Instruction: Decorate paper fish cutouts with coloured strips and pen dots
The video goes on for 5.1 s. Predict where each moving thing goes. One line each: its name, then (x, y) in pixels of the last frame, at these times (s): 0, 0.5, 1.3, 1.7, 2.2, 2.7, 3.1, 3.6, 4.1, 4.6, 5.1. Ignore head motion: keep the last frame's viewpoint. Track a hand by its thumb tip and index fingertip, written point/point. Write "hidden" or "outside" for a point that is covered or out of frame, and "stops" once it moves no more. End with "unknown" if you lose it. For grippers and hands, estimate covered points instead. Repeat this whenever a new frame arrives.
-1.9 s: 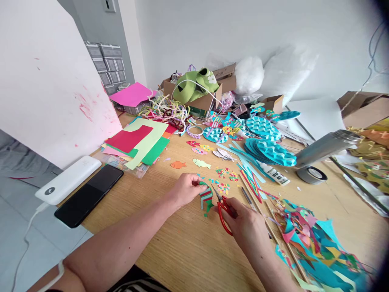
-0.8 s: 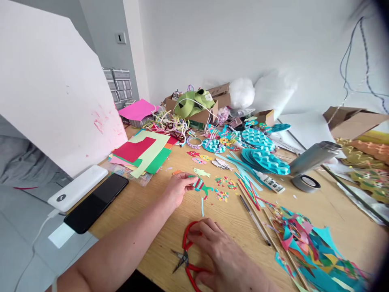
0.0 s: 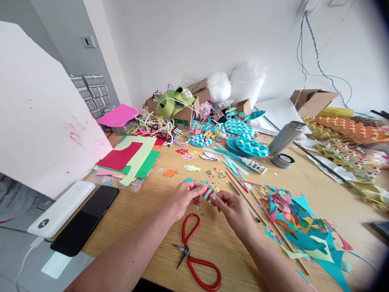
green striped paper fish: (208, 194) (212, 199) (213, 201) (209, 192) (207, 194) (207, 201) stops
left hand: (209, 189)/(209, 193) (214, 199)/(204, 203) (216, 201)/(207, 206) (213, 195)/(205, 202) (208, 190)/(202, 197) (210, 196)/(207, 201) (208, 195)/(206, 199) (208, 197)/(205, 201) (209, 198)/(206, 203) (211, 195)/(207, 201) (211, 195)/(207, 202)
right hand: (209, 195)/(212, 206) (213, 193)/(210, 201) (214, 193)/(214, 202) (210, 196)/(214, 206) (211, 194)/(209, 201) (210, 196)/(210, 204) (210, 198)/(209, 205) (209, 199)/(210, 206) (208, 199)/(209, 207) (206, 203)/(207, 208) (206, 203)/(207, 208)

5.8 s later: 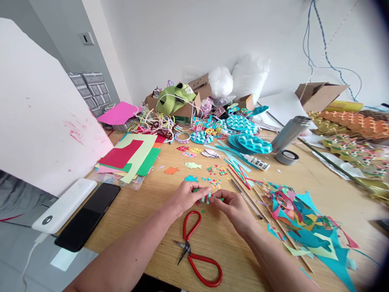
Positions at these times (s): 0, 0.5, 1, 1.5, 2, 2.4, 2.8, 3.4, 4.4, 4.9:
green striped paper fish: (206, 197) (210, 194) (211, 187) (175, 152) (172, 153) stops
left hand: (212, 189)/(209, 199) (210, 191)/(206, 195) (200, 175)/(199, 184) (194, 171)/(195, 189) (187, 166)/(191, 184) (186, 164)/(190, 184) (185, 164)/(189, 183) (171, 159)/(174, 173) (176, 161)/(174, 160) (183, 167)/(185, 166)
right hand: (208, 199)/(210, 203) (211, 192)/(212, 198) (215, 188)/(215, 194) (176, 151)/(178, 153) (178, 146)/(174, 147) (179, 151)/(173, 154) (183, 150)/(177, 153) (228, 199)/(222, 190) (240, 196)/(237, 193) (242, 196)/(239, 194)

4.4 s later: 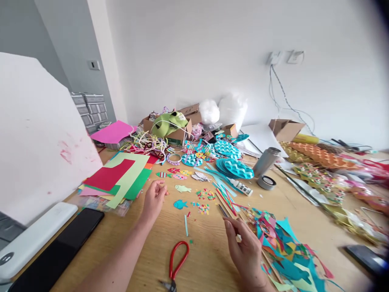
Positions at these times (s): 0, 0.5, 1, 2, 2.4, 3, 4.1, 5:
red-handled scissors: (176, 271) (176, 271) (176, 271) (175, 283) (175, 267) outside stops
pale green paper fish: (182, 189) (182, 189) (182, 189) (182, 189) (182, 189) (184, 189) (213, 242) (212, 231)
clear pen with black tip: (223, 212) (223, 212) (223, 212) (223, 212) (223, 212) (225, 215) (254, 212) (243, 221)
left hand: (168, 185)/(166, 183) (174, 191)/(176, 189) (175, 196)/(181, 195) (174, 197)/(179, 196) (173, 197)/(180, 196) (180, 194)/(179, 187) (206, 239)/(204, 231) (209, 253)/(206, 243)
right hand: (228, 224)/(224, 221) (229, 224)/(227, 222) (221, 227)/(217, 221) outside/(181, 285) (165, 291)/outside (228, 217)/(229, 218) (248, 208)/(247, 199) (230, 213)/(229, 213)

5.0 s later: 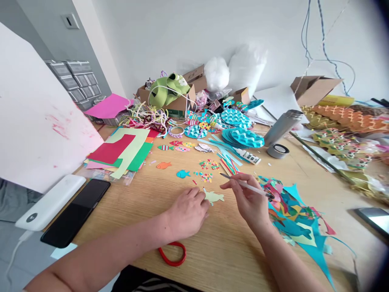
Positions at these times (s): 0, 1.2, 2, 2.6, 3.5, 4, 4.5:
clear pen with black tip: (246, 186) (229, 178) (232, 175) stops
right hand: (231, 180)/(231, 179) (215, 187)/(219, 191) stops

